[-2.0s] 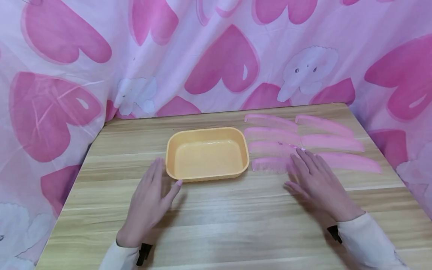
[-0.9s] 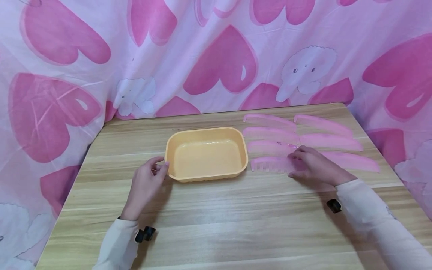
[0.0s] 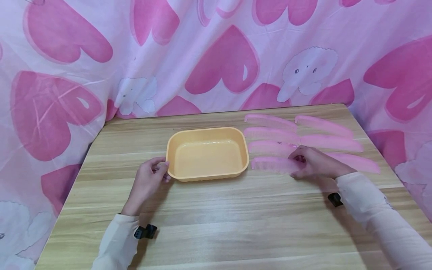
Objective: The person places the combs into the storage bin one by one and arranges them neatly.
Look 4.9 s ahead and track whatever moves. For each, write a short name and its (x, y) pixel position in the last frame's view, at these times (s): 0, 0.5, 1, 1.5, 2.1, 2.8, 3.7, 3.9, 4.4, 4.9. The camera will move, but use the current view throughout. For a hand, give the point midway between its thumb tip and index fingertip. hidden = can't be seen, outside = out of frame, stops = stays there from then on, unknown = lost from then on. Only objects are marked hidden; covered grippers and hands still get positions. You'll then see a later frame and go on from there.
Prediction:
translucent pink comb: (282, 164) (282, 161) (283, 150) (271, 140) (236, 137) (211, 148) (206, 156) stops
right hand: (293, 170) (296, 166) (298, 156) (282, 144) (247, 142) (222, 149) (217, 158) (217, 158) (215, 154) (229, 141)

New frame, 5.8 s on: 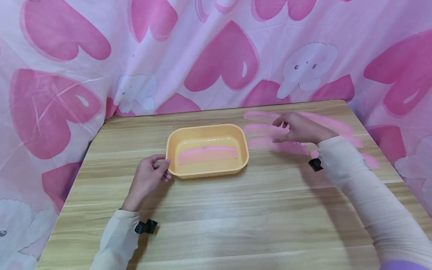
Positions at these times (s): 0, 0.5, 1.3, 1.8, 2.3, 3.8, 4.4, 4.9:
pink comb with floral print: (277, 146) (277, 146) (277, 144) (277, 145) (277, 145) (243, 128) (214, 136) (209, 144)
right hand: (275, 135) (285, 142) (287, 147) (288, 149) (289, 150) (257, 131) (229, 138) (221, 146)

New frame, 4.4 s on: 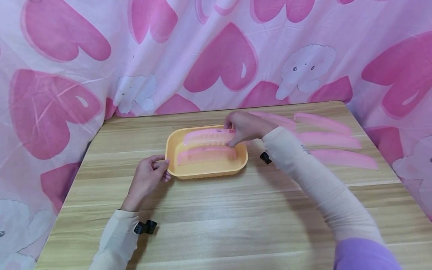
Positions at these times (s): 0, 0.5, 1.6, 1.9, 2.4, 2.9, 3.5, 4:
pink comb with floral print: (213, 137) (208, 145) (207, 154) stops
right hand: (228, 139) (220, 147) (218, 155) (218, 151) (241, 134) (291, 134) (334, 149) (344, 158)

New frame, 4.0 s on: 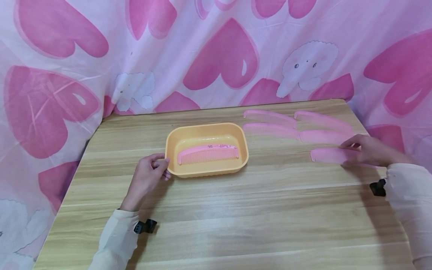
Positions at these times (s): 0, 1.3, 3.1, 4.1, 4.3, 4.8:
plain pink comb: (344, 156) (337, 158) (265, 128) (213, 142) (210, 145) (206, 148)
right hand: (345, 157) (340, 160) (267, 129) (217, 143) (215, 145) (210, 148)

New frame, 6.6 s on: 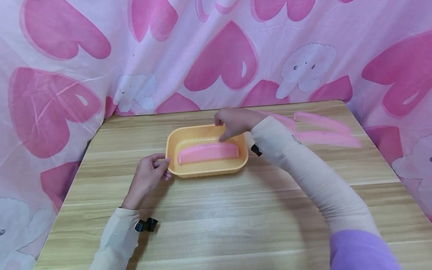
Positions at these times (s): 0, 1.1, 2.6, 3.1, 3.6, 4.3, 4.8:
right hand: (219, 134) (302, 126) (334, 139) (335, 141) (337, 144) stops

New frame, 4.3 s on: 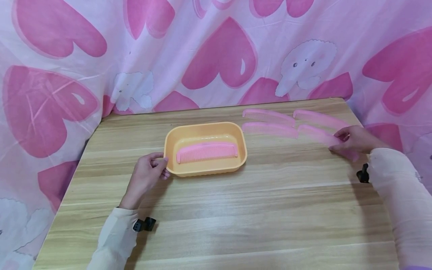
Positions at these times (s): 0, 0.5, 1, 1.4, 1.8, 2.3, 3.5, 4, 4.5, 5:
plain pink comb: (327, 139) (327, 139) (321, 131) (303, 122) (281, 117) (250, 120) (208, 142) (209, 147) stops
right hand: (336, 144) (335, 145) (328, 134) (311, 126) (290, 121) (257, 121) (218, 142) (218, 149) (216, 152) (215, 147)

